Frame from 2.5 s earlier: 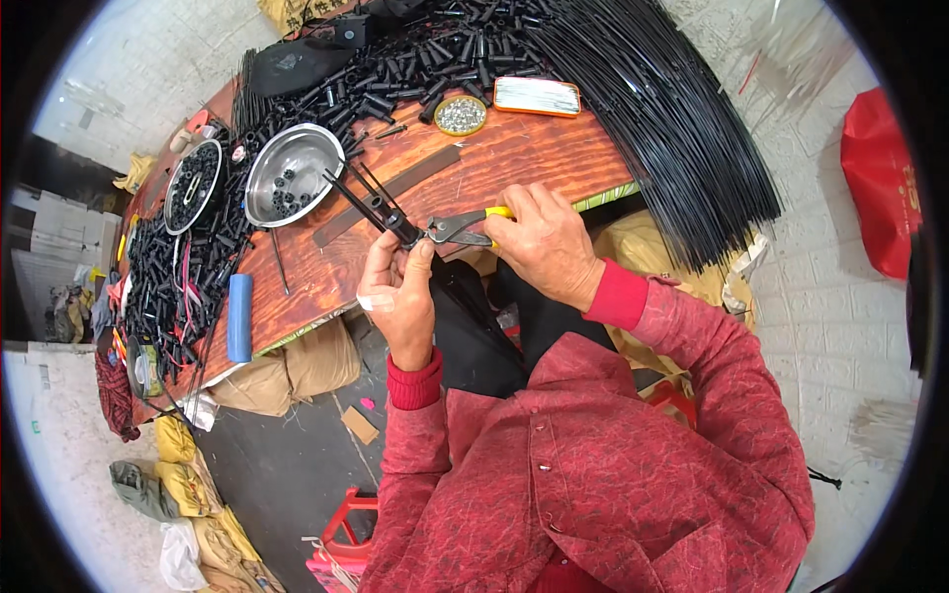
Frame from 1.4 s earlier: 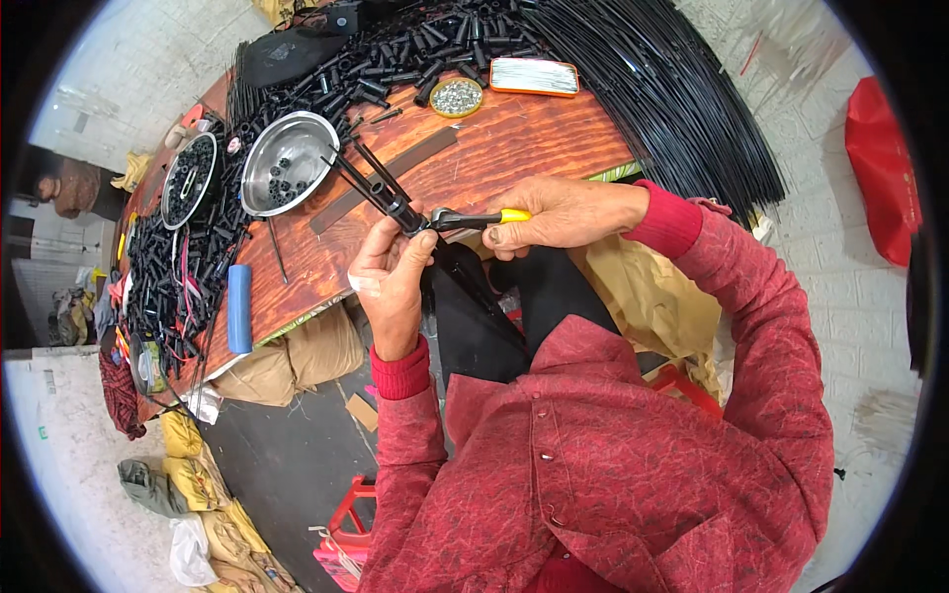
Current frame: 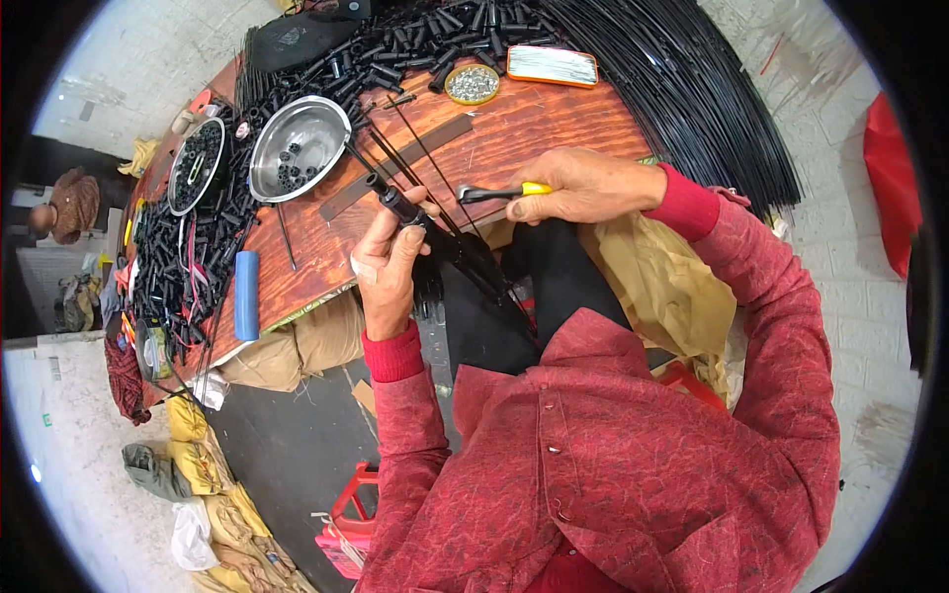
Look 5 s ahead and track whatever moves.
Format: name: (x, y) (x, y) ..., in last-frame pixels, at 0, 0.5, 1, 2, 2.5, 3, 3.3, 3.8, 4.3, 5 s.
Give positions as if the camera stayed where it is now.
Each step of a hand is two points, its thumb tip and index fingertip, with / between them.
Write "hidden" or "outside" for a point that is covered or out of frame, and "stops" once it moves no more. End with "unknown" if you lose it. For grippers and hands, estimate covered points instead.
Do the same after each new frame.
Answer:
yellow-handled pliers: (509, 191) (539, 144) (550, 145) stops
black umbrella rib frame with runner: (445, 242) (440, 251) (437, 264) (422, 280) (417, 285) (419, 274) (418, 278) (425, 279) (431, 276) (445, 249)
left hand: (421, 224)/(417, 192) (394, 240)/(394, 206) (388, 261)/(385, 218) (372, 293)/(364, 255) (363, 270)/(364, 261) (374, 282)/(367, 249) (361, 281)/(371, 259) (374, 290)/(378, 257) (391, 281)/(381, 252) (401, 250)/(392, 221)
right hand: (517, 217)/(533, 212) (537, 160)/(549, 141) (445, 257)/(455, 238) (429, 276)/(435, 263) (425, 281)/(431, 267) (420, 276)/(425, 256) (419, 279)/(427, 266) (424, 283)/(429, 267) (424, 277)/(424, 264) (432, 262)/(442, 215)

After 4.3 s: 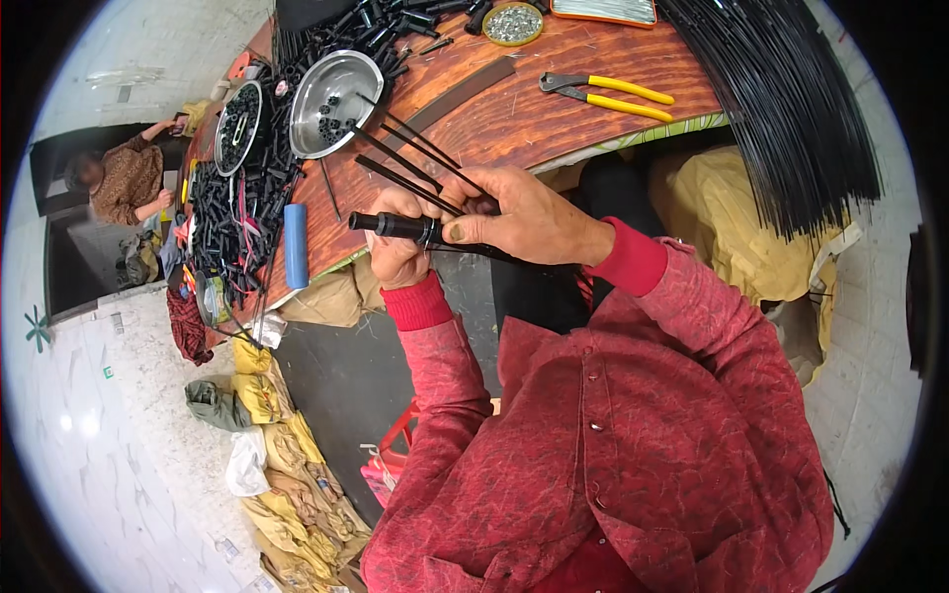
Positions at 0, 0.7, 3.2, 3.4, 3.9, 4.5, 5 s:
black umbrella rib frame with runner: (457, 237) (472, 209) (479, 230) (478, 231) (488, 225) (496, 226) (499, 221)
left hand: (412, 245)/(407, 212) (423, 212)/(419, 178) (427, 235)/(422, 200) (428, 231)/(418, 198) (441, 225)/(428, 197) (455, 223)/(441, 185) (456, 220)/(439, 178)
right hand: (447, 240)/(450, 225) (455, 225)/(466, 174) (471, 222)/(470, 206) (469, 224)/(469, 206) (477, 220)/(466, 200) (479, 218)/(474, 204) (479, 206)/(477, 192)

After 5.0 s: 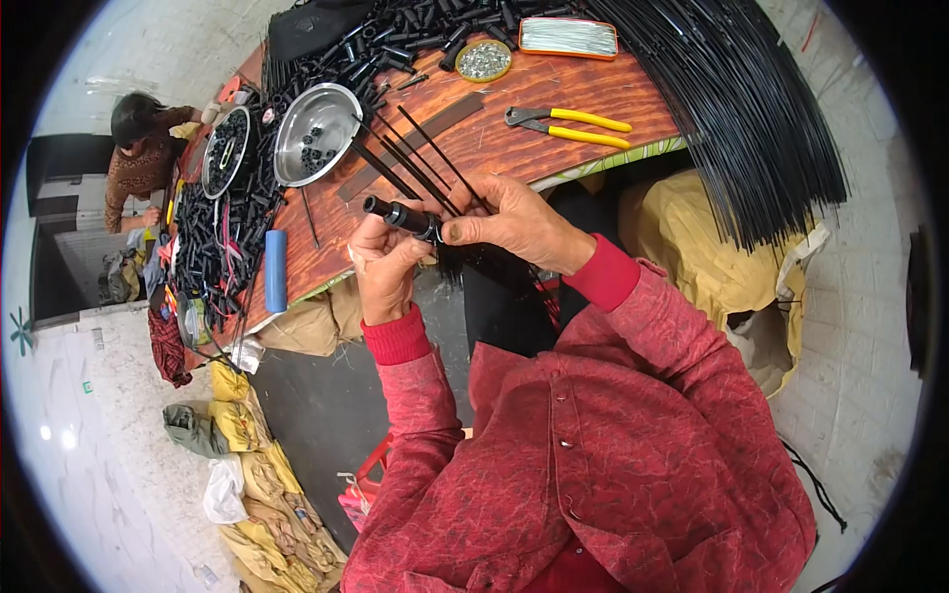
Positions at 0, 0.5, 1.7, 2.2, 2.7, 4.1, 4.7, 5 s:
black umbrella rib frame with runner: (463, 246) (460, 249) (491, 240) (474, 243) (456, 253) (479, 250) (480, 238) (486, 240)
left hand: (423, 246)/(409, 208) (435, 247)/(419, 202) (490, 215)/(443, 171) (463, 221)/(427, 209) (436, 244)/(421, 203) (472, 254)/(457, 215) (477, 241)/(461, 206) (482, 241)/(465, 205)
right hand: (443, 232)/(442, 220) (451, 233)/(433, 219) (502, 198)/(463, 197) (485, 200)/(462, 199) (453, 228)/(460, 228) (470, 233)/(460, 226) (471, 222)/(459, 215) (478, 225)/(459, 217)

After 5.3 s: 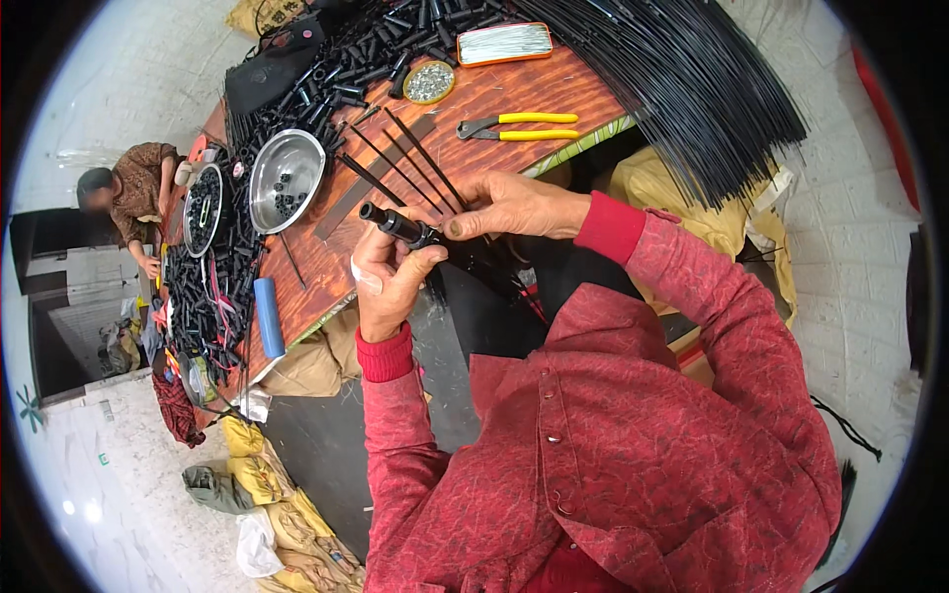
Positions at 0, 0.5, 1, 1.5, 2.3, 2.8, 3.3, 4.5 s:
yellow-handled pliers: (512, 126) (512, 126) (512, 126) (512, 126) (512, 126) (512, 126) (507, 127) (514, 186)
left hand: (448, 249)/(427, 224) (437, 237)/(419, 210) (442, 241)/(423, 211) (440, 243)/(421, 215) (441, 236)/(425, 216) (448, 223)/(435, 213) (446, 223)/(431, 223) (455, 226)/(441, 217)
right hand: (448, 231)/(439, 224) (461, 221)/(464, 202) (457, 236)/(458, 225) (456, 233)/(442, 217) (466, 239)/(438, 227) (477, 219)/(448, 211) (535, 147)/(531, 125) (566, 189)/(532, 175)

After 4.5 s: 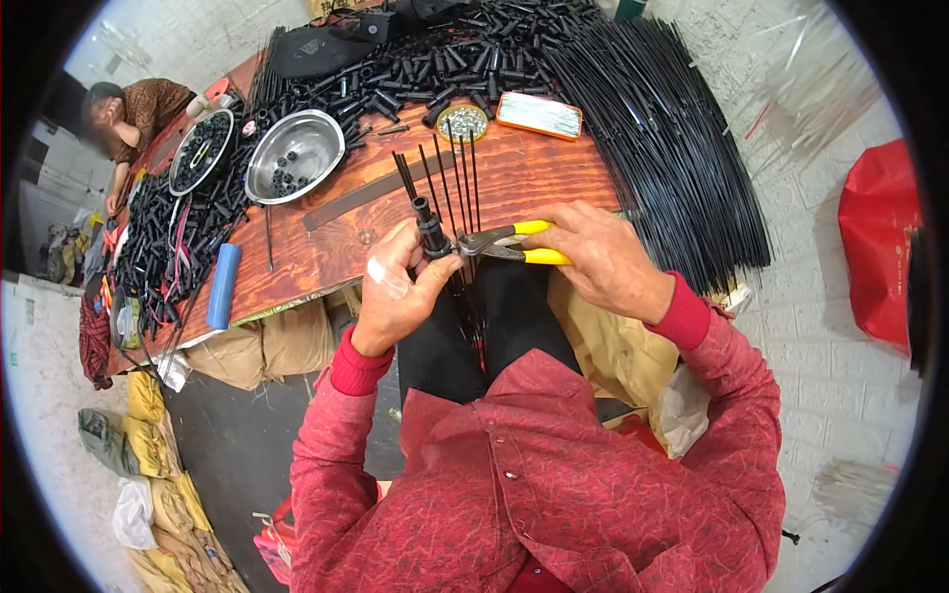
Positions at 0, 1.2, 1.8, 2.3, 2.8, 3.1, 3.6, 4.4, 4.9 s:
yellow-handled pliers: (517, 242) (520, 234) (518, 236) (527, 255) (526, 247) (522, 244) (518, 246) (501, 261) (506, 259)
left hand: (456, 259)/(445, 247) (458, 260)/(447, 247) (455, 259)/(442, 251) (456, 259)/(446, 245) (460, 260)/(447, 250) (459, 257)/(443, 254) (456, 261)/(431, 262) (444, 270)/(433, 250) (449, 268)/(411, 271)
right hand: (560, 258)/(537, 237) (543, 262)/(561, 231) (542, 262)/(554, 229) (547, 275)/(547, 266) (542, 277)/(540, 255) (542, 272)/(542, 245) (537, 269)/(552, 241) (505, 285)/(525, 266) (518, 284)/(530, 264)

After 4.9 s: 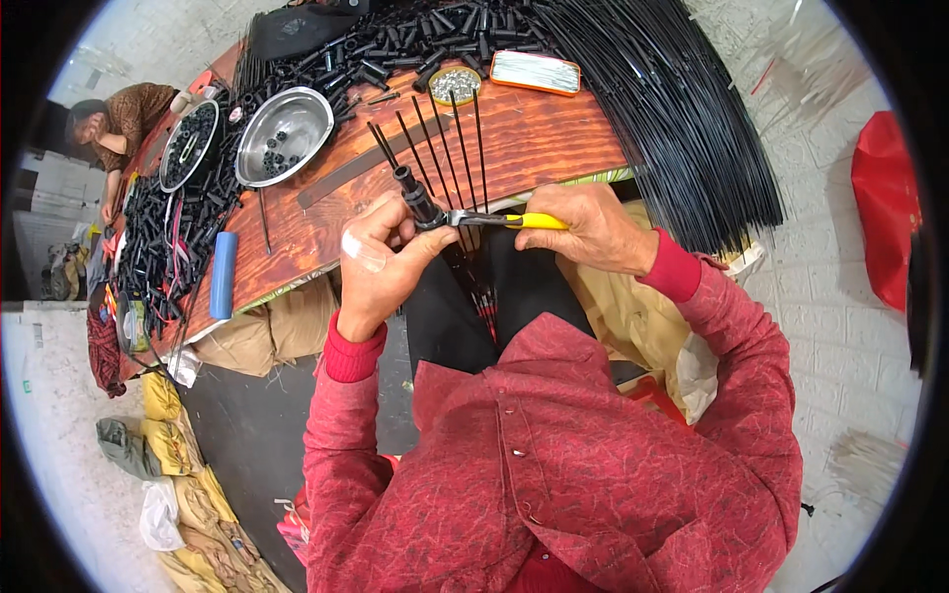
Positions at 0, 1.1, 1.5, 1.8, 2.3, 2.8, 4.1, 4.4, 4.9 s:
yellow-handled pliers: (510, 221) (509, 214) (503, 215) (505, 219) (506, 232) (507, 243) (503, 232) stops
left hand: (450, 234)/(410, 240) (452, 235)/(433, 226) (447, 237)/(431, 213) (446, 234)/(444, 206) (446, 248)/(445, 207) (437, 253)/(434, 220) (435, 243)/(432, 211) (440, 236)/(433, 206) (440, 236)/(432, 207)
right hand: (524, 247)/(536, 225) (516, 241)/(529, 216) (510, 240)/(529, 215) (510, 243)/(527, 222) (510, 249)/(533, 228) (520, 267)/(533, 271) (529, 264)/(532, 252) (523, 265)/(524, 249) (520, 259)/(521, 242)

